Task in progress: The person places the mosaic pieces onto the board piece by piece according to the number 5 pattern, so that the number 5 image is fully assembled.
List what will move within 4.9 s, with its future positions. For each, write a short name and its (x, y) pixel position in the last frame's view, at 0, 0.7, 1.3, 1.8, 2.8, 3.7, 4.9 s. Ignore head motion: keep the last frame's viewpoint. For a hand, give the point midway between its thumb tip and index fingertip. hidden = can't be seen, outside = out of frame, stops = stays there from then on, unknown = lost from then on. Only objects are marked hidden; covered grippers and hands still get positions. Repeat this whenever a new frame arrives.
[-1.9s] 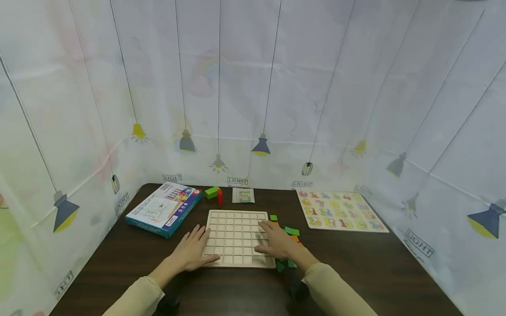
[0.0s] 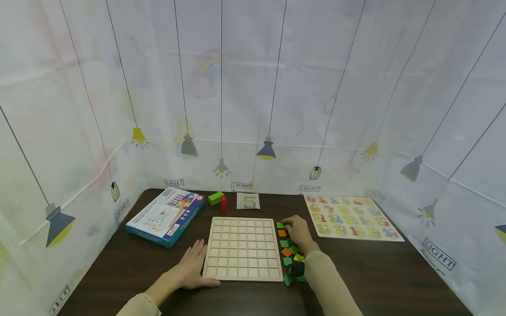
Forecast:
light green square tile: (280, 225) (279, 225) (282, 224) (271, 223) (260, 228) stops
right hand: (291, 222) (288, 222) (290, 222) (281, 221) (269, 224) (268, 226) (310, 228)

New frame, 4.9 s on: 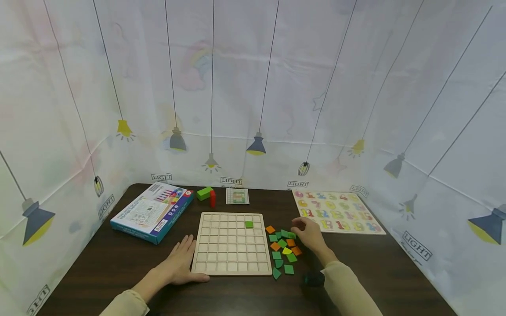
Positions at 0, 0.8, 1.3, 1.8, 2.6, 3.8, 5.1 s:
light green square tile: (292, 235) (293, 233) (294, 231) (282, 224) (255, 222) (241, 223) (241, 224)

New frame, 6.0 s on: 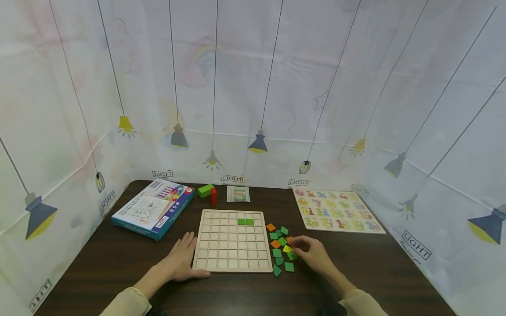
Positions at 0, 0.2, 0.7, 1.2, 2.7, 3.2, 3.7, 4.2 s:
light green square tile: (292, 255) (292, 255) (292, 256) (292, 257) (275, 234) (260, 227) (243, 223) (235, 220)
right hand: (299, 243) (302, 249) (302, 251) (300, 251) (282, 229) (269, 222) (254, 218) (245, 215)

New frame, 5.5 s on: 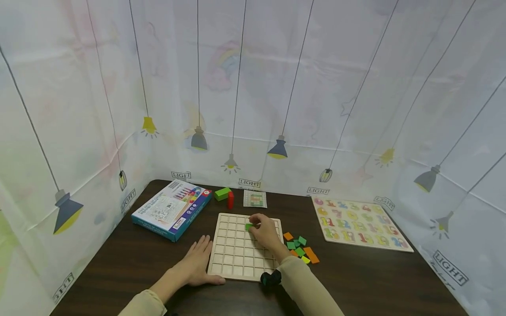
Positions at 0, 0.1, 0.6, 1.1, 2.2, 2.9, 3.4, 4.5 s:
dark green quarter-circle tile: (294, 283) (294, 283) (294, 283) (294, 283) (294, 283) (293, 282) (293, 281) (261, 239)
right hand: (258, 221) (259, 221) (271, 220) (289, 227) (304, 269) (300, 277) (301, 276) (271, 234)

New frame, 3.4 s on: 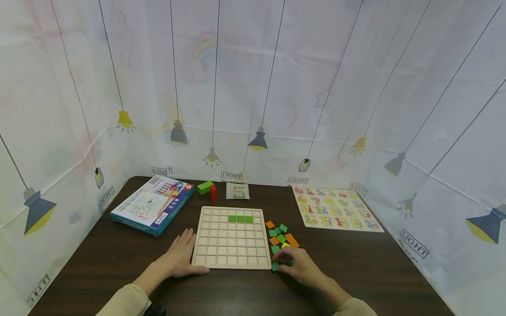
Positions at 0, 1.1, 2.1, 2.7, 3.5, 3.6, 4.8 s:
dark green quarter-circle tile: (275, 266) (244, 230) (227, 217) stops
right hand: (283, 261) (254, 224) (236, 211) (232, 212) (234, 213) (235, 212) (279, 215)

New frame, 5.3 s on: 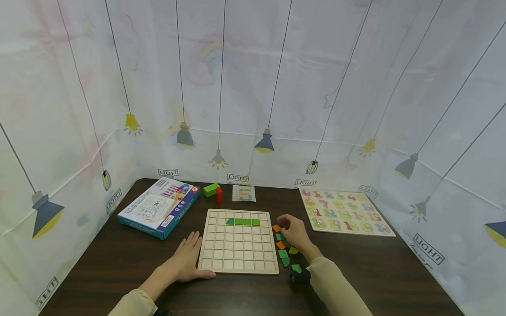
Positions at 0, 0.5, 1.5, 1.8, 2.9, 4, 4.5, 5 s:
orange square tile: (277, 228) (276, 228) (265, 224) (256, 224) (229, 227) stops
right hand: (286, 223) (284, 223) (275, 219) (265, 220) (239, 223) (267, 222) (295, 230) (312, 239)

